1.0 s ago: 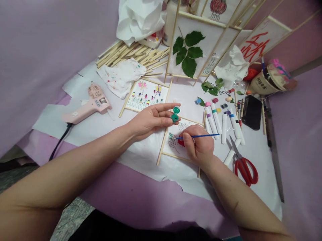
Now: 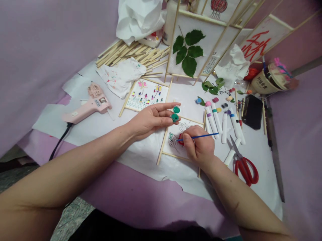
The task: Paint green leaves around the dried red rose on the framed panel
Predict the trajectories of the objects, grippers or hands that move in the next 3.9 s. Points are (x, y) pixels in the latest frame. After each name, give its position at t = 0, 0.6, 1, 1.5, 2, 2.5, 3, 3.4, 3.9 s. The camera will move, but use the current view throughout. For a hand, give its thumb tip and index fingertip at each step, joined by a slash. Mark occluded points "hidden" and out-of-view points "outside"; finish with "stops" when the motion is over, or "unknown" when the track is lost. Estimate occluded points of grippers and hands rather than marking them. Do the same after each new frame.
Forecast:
blue paintbrush: (197, 137) (202, 142) (198, 146) (200, 147) (226, 145) (253, 141) (232, 132) (239, 151) (200, 151)
small green paint pot with flip lid: (176, 114) (176, 115) (176, 114) (176, 114) (176, 114) (177, 118) (178, 121) (176, 117) (176, 117)
left hand: (175, 122)/(179, 105) (175, 122)/(179, 105) (175, 122)/(179, 106) (175, 123)/(179, 105) (174, 123)/(179, 106) (176, 127)/(182, 108) (176, 130)/(183, 110) (175, 126)/(181, 108) (174, 125)/(182, 107)
right hand: (183, 136)/(181, 140) (187, 139)/(184, 143) (184, 142)/(181, 146) (186, 143)/(183, 147) (206, 144)/(198, 145) (229, 130)/(211, 129) (213, 126)/(201, 125) (216, 141)/(207, 139) (187, 145)/(182, 146)

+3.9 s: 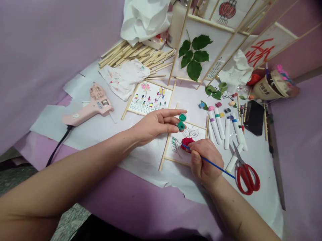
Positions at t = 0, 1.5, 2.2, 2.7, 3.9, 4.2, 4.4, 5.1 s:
blue paintbrush: (205, 159) (207, 156) (206, 153) (206, 152) (209, 154) (208, 155) (209, 154) (207, 157)

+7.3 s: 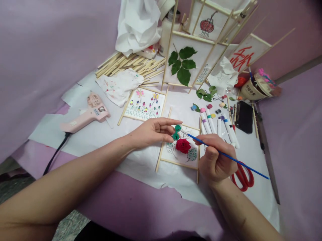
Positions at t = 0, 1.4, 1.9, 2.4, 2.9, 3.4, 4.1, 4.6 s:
blue paintbrush: (223, 153) (198, 153) stops
small green paint pot with flip lid: (177, 133) (174, 126) stops
left hand: (175, 142)/(182, 124) (172, 134)/(179, 117) stops
right hand: (207, 148)/(201, 142) (185, 151)/(179, 151) stops

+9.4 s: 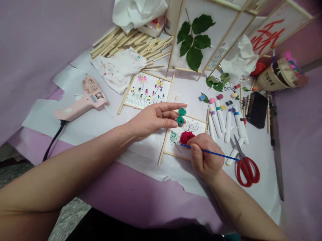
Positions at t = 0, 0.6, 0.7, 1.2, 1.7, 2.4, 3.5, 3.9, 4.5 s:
blue paintbrush: (207, 151) (213, 152) (212, 152) (213, 154) (226, 157) (263, 209) (228, 167) (236, 173) (205, 166)
small green paint pot with flip lid: (181, 117) (181, 117) (181, 117) (181, 117) (181, 117) (183, 123) (184, 130) (184, 130) (182, 121)
left hand: (179, 126)/(188, 107) (178, 127)/(188, 107) (178, 127)/(188, 107) (179, 127)/(187, 107) (179, 126)/(187, 107) (180, 134)/(190, 112) (180, 142)/(192, 121) (181, 141)/(192, 120) (180, 132)/(189, 112)
right hand: (192, 146)/(187, 150) (198, 149)/(191, 149) (198, 149)/(191, 149) (198, 150)/(191, 150) (207, 152)/(198, 151) (247, 189)/(252, 176) (214, 160)/(212, 151) (221, 164)/(218, 155) (192, 157)/(187, 157)

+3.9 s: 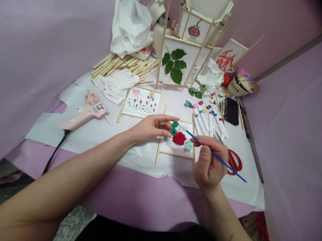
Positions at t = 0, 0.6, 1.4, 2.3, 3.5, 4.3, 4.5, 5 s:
blue paintbrush: (212, 152) (193, 155) (193, 153) (193, 153) (195, 154) (194, 152) (210, 160) (215, 156)
small green paint pot with flip lid: (174, 129) (172, 122) (172, 122) (172, 122) (172, 122) (172, 122) (172, 122) (175, 132)
left hand: (172, 137)/(180, 120) (171, 130)/(176, 114) (171, 130)/(177, 114) (170, 130)/(177, 114) (170, 129)/(177, 114) (171, 130)/(177, 114) (171, 129)/(177, 114) (173, 141)/(181, 126)
right hand: (203, 148)/(199, 141) (183, 150)/(179, 150) (182, 148)/(179, 149) (184, 148)/(179, 150) (184, 149)/(181, 150) (184, 147)/(180, 148) (196, 153)/(190, 151) (205, 150)/(202, 144)

